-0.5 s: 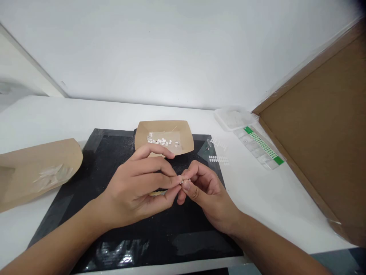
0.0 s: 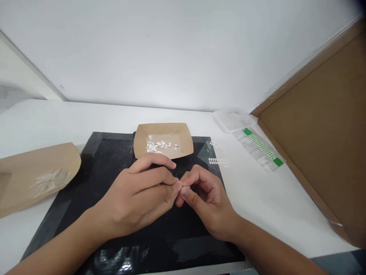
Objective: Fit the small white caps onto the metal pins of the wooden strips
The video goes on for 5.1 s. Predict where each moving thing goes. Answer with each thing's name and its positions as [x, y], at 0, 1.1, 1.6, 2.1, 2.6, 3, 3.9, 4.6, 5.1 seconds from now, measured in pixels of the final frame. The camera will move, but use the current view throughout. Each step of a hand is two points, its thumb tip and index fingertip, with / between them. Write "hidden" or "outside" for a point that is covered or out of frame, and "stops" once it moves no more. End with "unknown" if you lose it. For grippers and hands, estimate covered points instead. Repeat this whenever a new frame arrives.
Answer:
small strip with metal pins and white caps: [185, 186] [187, 190] [186, 192] [184, 192] [179, 194] [178, 197] [186, 186] [184, 182] [184, 187]
left hand: [177, 187]/[178, 196] [177, 193]/[179, 200] [178, 189]/[188, 195] [177, 187]/[176, 199] [173, 190]/[165, 205] [172, 194]/[164, 206] [181, 186]/[182, 197] [178, 183]/[175, 196] [176, 181]/[175, 192]
right hand: [180, 187]/[186, 192] [181, 193]/[187, 194] [187, 192]/[192, 194] [180, 193]/[185, 197] [174, 196]/[182, 200] [175, 200]/[183, 201] [186, 187]/[188, 194] [183, 185]/[187, 190] [176, 195]/[181, 191]

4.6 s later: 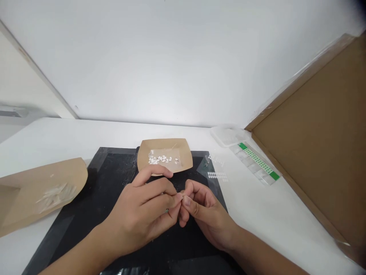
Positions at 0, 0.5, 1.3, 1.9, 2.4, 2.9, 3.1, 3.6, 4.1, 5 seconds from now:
left hand: [178, 196]/[176, 208] [177, 195]/[176, 204] [178, 198]/[184, 205] [174, 203]/[182, 204] [174, 203]/[182, 199] [175, 204]/[181, 204] [175, 203]/[182, 203] [174, 203]/[180, 203] [173, 202]/[177, 204] [171, 203]/[175, 205]
right hand: [183, 198]/[187, 204] [177, 208]/[182, 205] [186, 203]/[183, 206] [188, 203]/[184, 206] [188, 200]/[185, 204] [190, 200]/[185, 204] [191, 199]/[186, 204] [188, 199]/[183, 203] stops

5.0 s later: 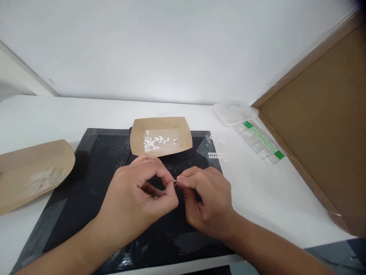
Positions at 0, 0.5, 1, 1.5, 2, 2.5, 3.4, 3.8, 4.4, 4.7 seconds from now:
small strip with metal pins and white caps: [176, 182] [175, 184] [179, 181] [180, 182] [182, 180] [182, 179] [177, 192] [181, 180] [183, 177] [180, 180]
left hand: [168, 185]/[172, 188] [169, 188]/[170, 191] [179, 184]/[176, 188] [176, 186]/[179, 184] [176, 181]/[182, 185] [178, 182]/[182, 180] [168, 189]/[174, 194] [173, 180]/[180, 180] [177, 182]/[182, 178] [174, 183]/[181, 182]
right hand: [186, 181]/[181, 187] [182, 185]/[180, 189] [179, 184]/[185, 187] [187, 180]/[183, 187] [190, 180]/[183, 186] [190, 178]/[185, 184] [175, 195]/[177, 194] [182, 176]/[182, 182] [185, 181]/[187, 186] [187, 180]/[184, 188]

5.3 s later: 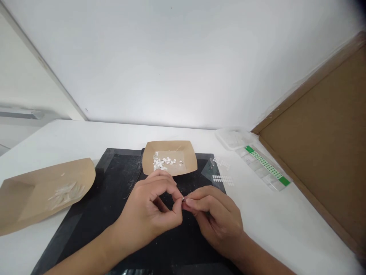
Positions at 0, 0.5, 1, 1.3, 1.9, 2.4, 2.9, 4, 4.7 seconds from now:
left hand: [177, 201]/[182, 204] [176, 204]/[178, 208] [181, 207]/[178, 208] [185, 204]/[180, 207] [186, 200]/[181, 197] [178, 197]/[181, 197] [176, 200]/[178, 205] [175, 200]/[179, 205] [173, 206]/[174, 207]
right hand: [190, 202]/[190, 209] [185, 203]/[186, 208] [182, 206]/[187, 208] [183, 205]/[188, 207] [185, 198]/[187, 200] [186, 194]/[188, 203] [182, 197]/[186, 208] [182, 195]/[184, 205] [182, 200]/[180, 207]

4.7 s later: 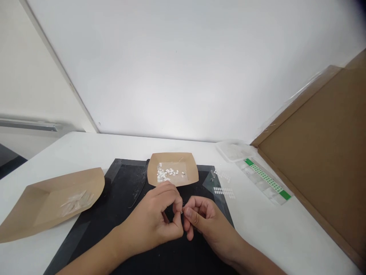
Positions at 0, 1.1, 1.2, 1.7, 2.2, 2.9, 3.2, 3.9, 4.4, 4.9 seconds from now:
left hand: [175, 215]/[177, 216] [184, 225]/[184, 216] [184, 223]/[185, 215] [187, 219]/[188, 213] [181, 216]/[183, 215] [180, 213]/[184, 220] [183, 212]/[187, 215] [179, 218]/[190, 217] [186, 216]/[184, 211] [185, 210]/[185, 207]
right hand: [184, 208]/[182, 217] [185, 215]/[190, 214] [185, 214]/[189, 213] [187, 216]/[193, 226] [185, 216]/[191, 227] [187, 221]/[184, 216] [189, 214]/[185, 213] [189, 212]/[186, 212] [192, 211]/[188, 211] [192, 207]/[187, 208]

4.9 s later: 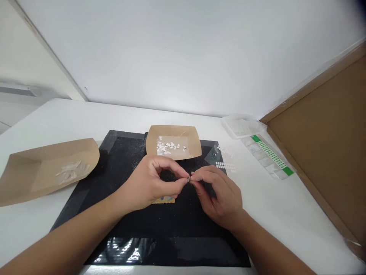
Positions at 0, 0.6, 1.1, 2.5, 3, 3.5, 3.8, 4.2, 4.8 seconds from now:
small strip with metal pins and white caps: [189, 179] [188, 179] [188, 180] [194, 169] [197, 167] [195, 168] [193, 175] [193, 176] [190, 177]
left hand: [188, 182]/[188, 180] [185, 184]/[185, 181] [184, 184]/[178, 172] [159, 156]/[180, 138] [163, 156]/[175, 150] [173, 161]/[182, 156] [188, 172]/[189, 175] [192, 176]/[192, 178] [190, 180]/[187, 181]
right hand: [196, 180]/[190, 181] [195, 181]/[189, 181] [195, 181]/[190, 181] [199, 170]/[196, 171] [203, 168]/[199, 169] [202, 168]/[198, 173] [200, 176]/[196, 181] [199, 176]/[195, 179] [196, 178]/[193, 181]

